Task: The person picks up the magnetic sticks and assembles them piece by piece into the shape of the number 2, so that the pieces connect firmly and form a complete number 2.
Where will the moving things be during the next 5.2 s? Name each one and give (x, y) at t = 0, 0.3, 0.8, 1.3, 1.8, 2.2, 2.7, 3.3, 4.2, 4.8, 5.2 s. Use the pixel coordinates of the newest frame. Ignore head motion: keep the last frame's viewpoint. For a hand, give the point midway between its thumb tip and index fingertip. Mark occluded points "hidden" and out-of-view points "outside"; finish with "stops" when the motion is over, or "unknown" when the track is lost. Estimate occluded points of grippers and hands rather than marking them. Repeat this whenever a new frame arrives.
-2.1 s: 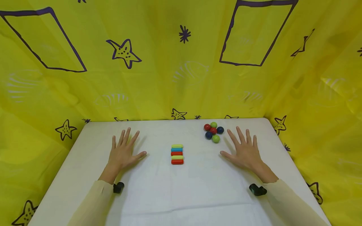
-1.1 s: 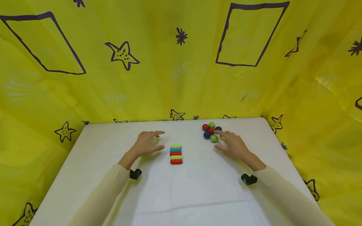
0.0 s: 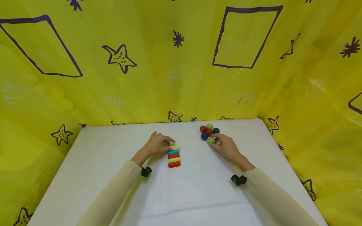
pale yellow magnetic stick: (175, 148) (175, 148) (174, 148) (177, 145) (183, 145) (190, 146) (195, 146) (195, 146) (199, 147) stops
green magnetic ball: (211, 141) (212, 141) (213, 142) (212, 142) (207, 144) (204, 145) (204, 146) (204, 146) (208, 146) stops
left hand: (176, 146) (175, 148) (175, 148) (178, 146) (185, 146) (191, 146) (196, 146) (196, 147) (206, 135) stops
right hand: (213, 142) (215, 142) (216, 143) (215, 143) (211, 145) (208, 146) (207, 147) (206, 147) (210, 147) stops

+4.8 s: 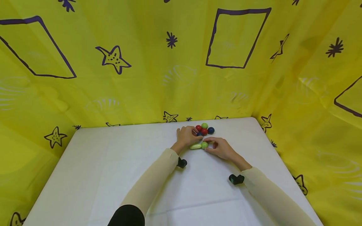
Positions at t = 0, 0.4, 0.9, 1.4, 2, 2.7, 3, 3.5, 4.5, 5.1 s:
pale yellow magnetic stick: (196, 147) (195, 147) (196, 147) (196, 147) (195, 145) (196, 145) (196, 145) (195, 145) (179, 136) (179, 134)
green magnetic ball: (204, 145) (204, 145) (205, 145) (205, 145) (204, 144) (205, 144) (205, 144) (203, 144) (188, 135) (187, 134)
dark blue magnetic ball: (200, 134) (198, 135) (190, 134) (183, 139) (183, 143) (187, 144) (187, 144) (186, 144) (171, 136) (171, 134)
left hand: (203, 136) (202, 136) (193, 135) (187, 140) (187, 144) (191, 145) (191, 146) (189, 145) (174, 136) (173, 134)
right hand: (207, 146) (207, 146) (207, 147) (207, 146) (207, 146) (207, 145) (207, 145) (206, 144) (190, 135) (190, 133)

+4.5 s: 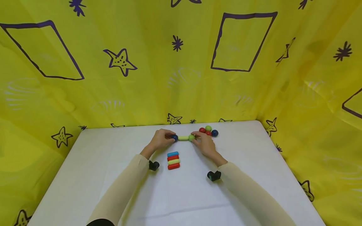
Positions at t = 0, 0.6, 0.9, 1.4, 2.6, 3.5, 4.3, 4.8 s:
light blue magnetic stick: (173, 154) (173, 154) (173, 154) (173, 154) (173, 154) (172, 154) (176, 152) (187, 146)
right hand: (194, 137) (193, 135) (193, 135) (193, 135) (178, 148) (173, 155) (175, 153) (188, 146)

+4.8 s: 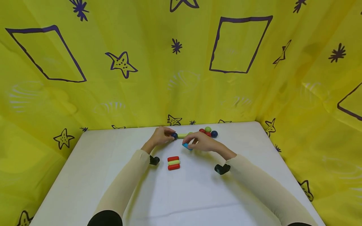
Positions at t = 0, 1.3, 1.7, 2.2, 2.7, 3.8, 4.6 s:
light blue magnetic stick: (187, 146) (198, 146) (195, 144) (192, 143) stops
right hand: (187, 146) (199, 144) (196, 141) (194, 140) (194, 140) (196, 140) (219, 134)

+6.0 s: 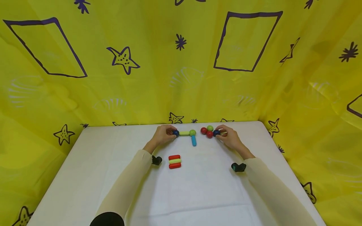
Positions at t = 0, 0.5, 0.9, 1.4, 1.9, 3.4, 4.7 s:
dark blue magnetic ball: (217, 133) (217, 134) (214, 135) (203, 144) (196, 148) stops
left hand: (179, 134) (179, 134) (179, 134) (179, 134) (179, 134) (198, 142) (199, 142)
right hand: (219, 133) (219, 133) (217, 136) (206, 144) (199, 150) stops

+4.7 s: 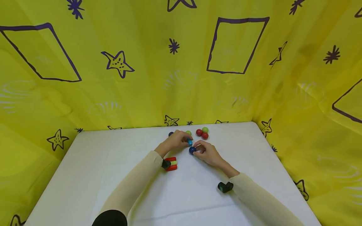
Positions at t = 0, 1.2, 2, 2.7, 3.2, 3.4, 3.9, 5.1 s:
red magnetic stick: (171, 159) (171, 159) (171, 159) (171, 158) (171, 158) (171, 158) (172, 151) (180, 148)
left hand: (194, 143) (188, 142) (174, 155) (174, 158) (174, 158) (173, 158) (175, 153) (184, 149)

